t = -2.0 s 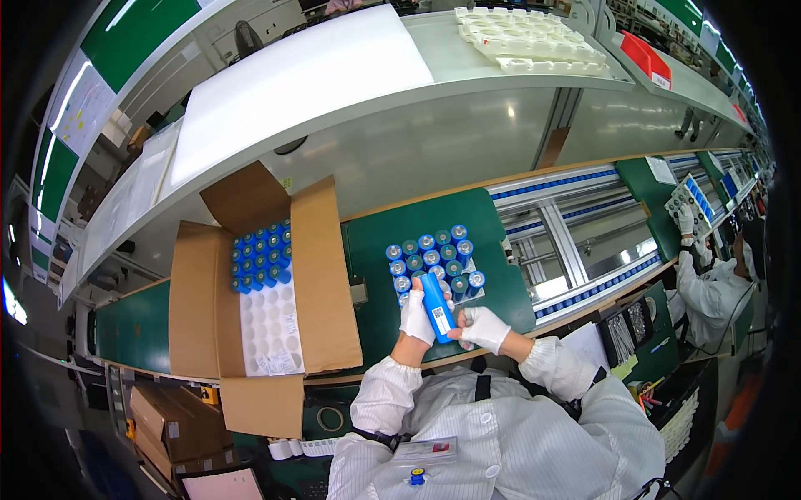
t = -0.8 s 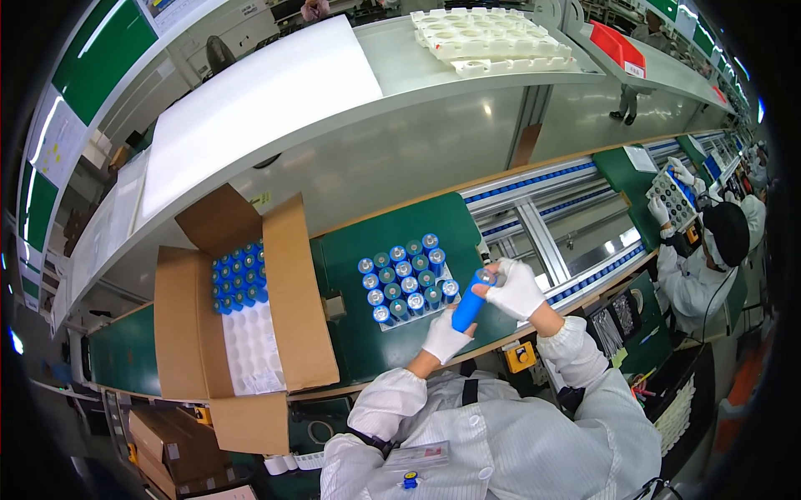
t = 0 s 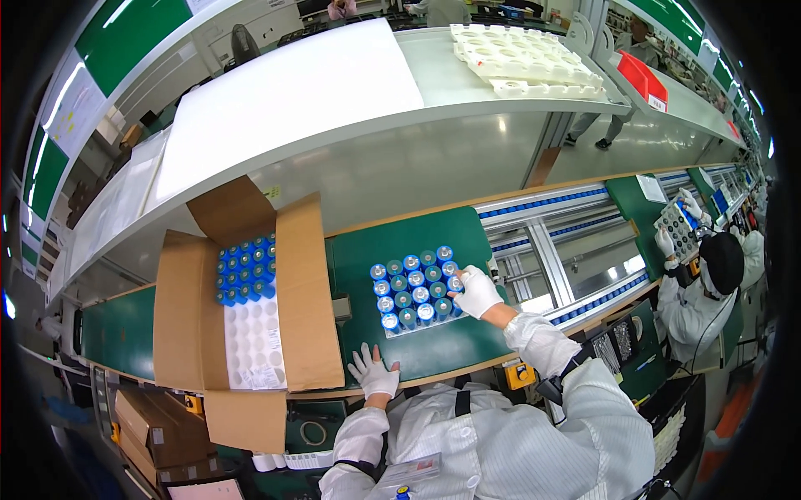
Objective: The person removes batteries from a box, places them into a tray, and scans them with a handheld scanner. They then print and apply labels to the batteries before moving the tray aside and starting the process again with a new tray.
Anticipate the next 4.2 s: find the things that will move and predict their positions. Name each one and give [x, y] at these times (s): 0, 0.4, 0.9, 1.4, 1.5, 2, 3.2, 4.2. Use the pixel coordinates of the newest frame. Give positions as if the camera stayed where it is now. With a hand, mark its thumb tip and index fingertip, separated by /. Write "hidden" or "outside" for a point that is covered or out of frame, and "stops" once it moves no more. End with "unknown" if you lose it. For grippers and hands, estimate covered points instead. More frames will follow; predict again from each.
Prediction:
blue cylindrical battery: [456, 286] [455, 285] [456, 286] [453, 287] [453, 286] [459, 304] stops
white printed paper sheet: [573, 366] [573, 366] [573, 366] [573, 366] [573, 366] [573, 366] [547, 328] [484, 280]
left hand: [396, 364]/[373, 348] [398, 364]/[374, 347] [400, 360]/[376, 342] [394, 339]/[383, 326] [393, 338]/[384, 326] [393, 340]/[384, 327] [507, 346]/[507, 344] [365, 426]/[366, 422]
right hand: [453, 293]/[458, 275] [451, 291]/[459, 274] [455, 291]/[461, 280] [450, 292]/[457, 290] [450, 292]/[456, 290] [492, 299]/[499, 283] [526, 367]/[525, 355] [497, 297]/[503, 288]

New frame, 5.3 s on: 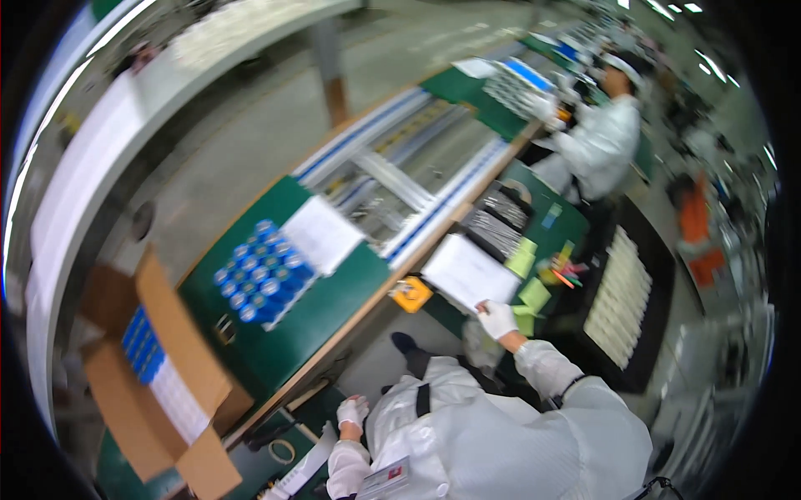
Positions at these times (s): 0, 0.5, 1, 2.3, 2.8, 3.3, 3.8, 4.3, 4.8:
roll of beige tape: [282, 451] [282, 451] [282, 451] [305, 460] [299, 456] [308, 460] [280, 443] stops
small strip of tape: hidden hidden hidden hidden hidden hidden [327, 487] [346, 493] [360, 497]
left hand: [352, 398]/[357, 395] [356, 389]/[361, 387] [351, 445]/[352, 438] [307, 466]/[304, 466] [315, 469]/[313, 473] [322, 474]/[321, 479] [335, 491]/[333, 490] [356, 499]/[354, 497] [370, 498]/[367, 498]
right hand: [479, 311]/[478, 310] [489, 339]/[490, 340] [361, 358]/[359, 356] [316, 461]/[313, 457] [308, 456]/[305, 453] [314, 463]/[313, 461] [288, 442]/[284, 446] [332, 486]/[335, 480] [351, 485]/[351, 481]

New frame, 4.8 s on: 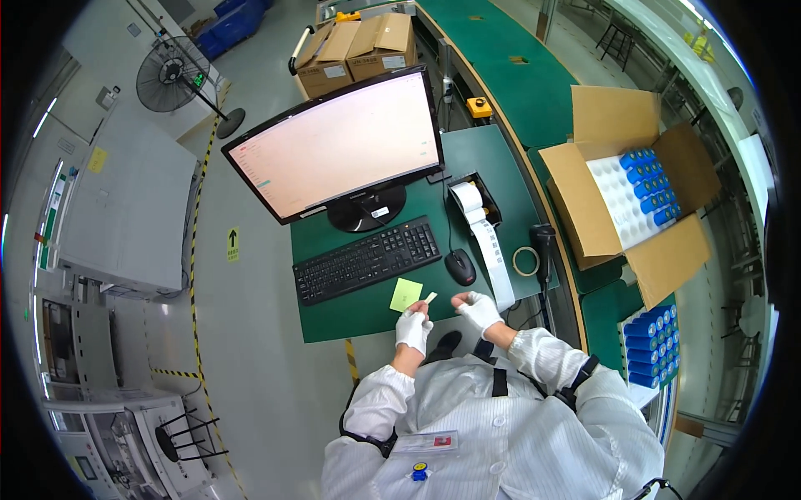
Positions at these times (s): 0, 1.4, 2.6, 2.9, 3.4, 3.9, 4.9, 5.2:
yellow-green sticky note pad: [405, 295] [436, 300] [482, 301] [485, 301] [487, 300] [485, 314] [462, 303] [466, 311]
left hand: [424, 306]/[424, 303] [422, 307]/[421, 295] [477, 295]/[472, 284] [482, 295]/[473, 281] [481, 294]/[475, 282] [476, 296]/[476, 292] [447, 298]/[450, 292] [459, 303]/[460, 296]
right hand: [453, 302]/[454, 301] [451, 312]/[452, 308] [497, 296]/[498, 297] [498, 294]/[502, 295] [494, 291]/[503, 277] [488, 298]/[496, 298] [488, 325]/[486, 320] [483, 317]/[484, 313]

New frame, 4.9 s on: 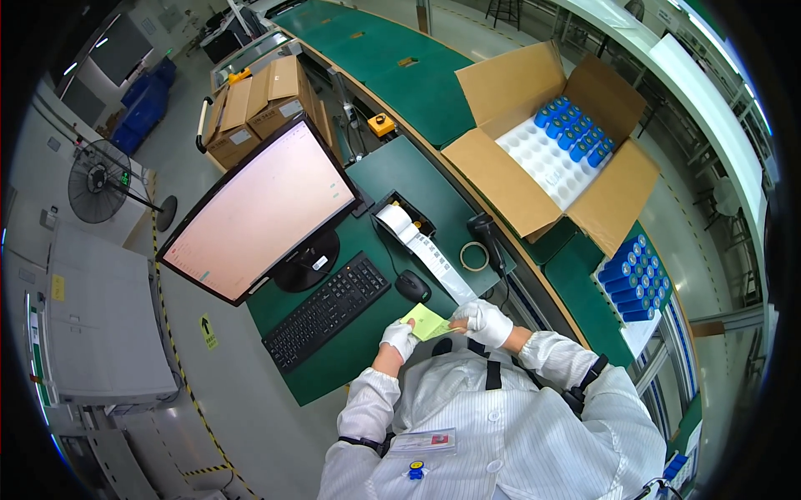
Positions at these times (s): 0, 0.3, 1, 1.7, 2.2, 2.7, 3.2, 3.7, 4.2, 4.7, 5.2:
yellow-green sticky note pad: [425, 321] [432, 327] [440, 337] [432, 322] [388, 317] [395, 313] [395, 313] [395, 313] [395, 313] [395, 313] hidden
yellow-green paper note: hidden [436, 334] [442, 337] [446, 335] [493, 317] [541, 313] [596, 311] [599, 304] [601, 304] [607, 301] [607, 294]
left hand: [413, 319]/[414, 312] [424, 320]/[423, 313] [418, 319]/[432, 320] [425, 322]/[427, 318] [387, 321]/[365, 309] [533, 311]/[528, 304] [588, 303]/[584, 296] [590, 295]/[588, 290] [593, 294]/[588, 289] [599, 295]/[586, 289] [583, 289]/[570, 279]
right hand: [457, 332]/[453, 329] [450, 327]/[450, 322] [449, 326]/[442, 318] [468, 337]/[464, 335] [496, 318]/[493, 308] [556, 324]/[567, 315] [588, 320]/[590, 320] [589, 312]/[587, 313] [588, 311]/[587, 312] [594, 320]/[593, 320] [591, 391]/[588, 403]

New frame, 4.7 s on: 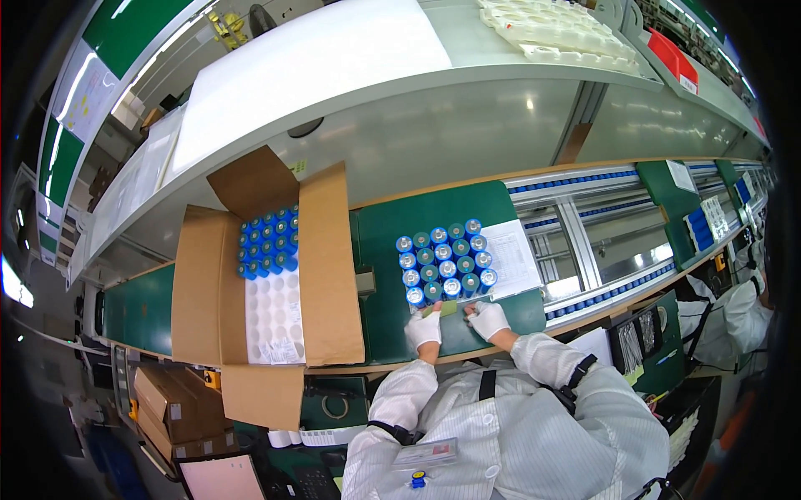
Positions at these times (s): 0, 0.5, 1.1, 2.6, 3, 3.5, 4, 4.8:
yellow-green paper note: [446, 309] [633, 254] stops
open cardboard box of batteries: [270, 286] [270, 286] [270, 287] [331, 261] [320, 267] [334, 251] [347, 250] [268, 279]
left hand: [441, 303]/[428, 310] [426, 313]/[411, 319] [287, 380]/[286, 363] [380, 355]/[356, 343] [330, 367]/[315, 366] [299, 322]/[292, 311] [391, 336]/[376, 334] [246, 360]/[238, 349]
right hand: [466, 314]/[467, 312] [536, 347]/[551, 349] [540, 355]/[548, 361] [378, 307]/[385, 311] [381, 224]/[381, 196] [421, 250]/[433, 249] [431, 232]/[432, 201] [303, 334]/[326, 299]

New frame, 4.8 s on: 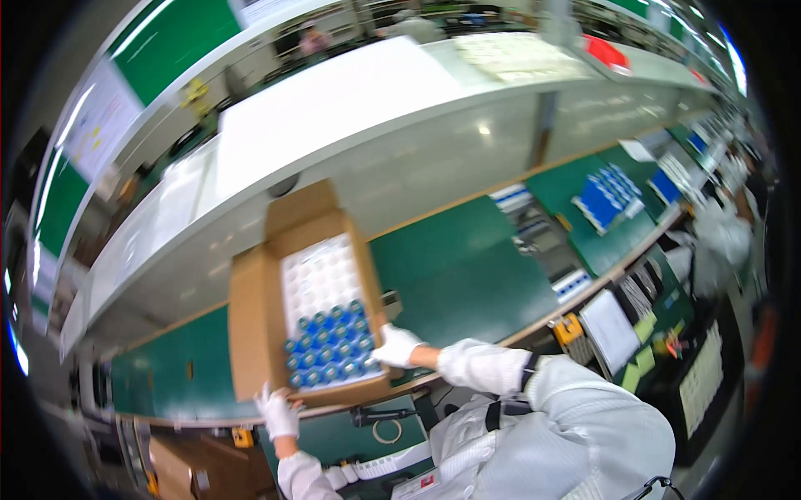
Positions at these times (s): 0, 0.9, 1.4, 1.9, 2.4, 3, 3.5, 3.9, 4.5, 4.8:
empty white battery tray with holes: hidden [699, 393] [681, 404] [685, 396] [649, 298] [506, 345] [500, 322] [501, 309] [500, 300] [501, 299]
left hand: [301, 404]/[291, 393] [363, 343]/[339, 356] [350, 344]/[329, 353] [398, 328]/[375, 317] [536, 304]/[550, 313] [456, 370]/[457, 366] [447, 343]/[452, 337] [441, 335]/[458, 325] [450, 329]/[458, 318] [443, 324]/[464, 316]
right hand: [374, 354]/[386, 318] [692, 341]/[697, 336] [667, 388]/[675, 385] [661, 393]/[678, 377] [641, 348]/[642, 310] [551, 308]/[544, 312] [543, 294]/[533, 301] [539, 277]/[532, 285] [529, 262]/[521, 269] [527, 268]/[523, 275]

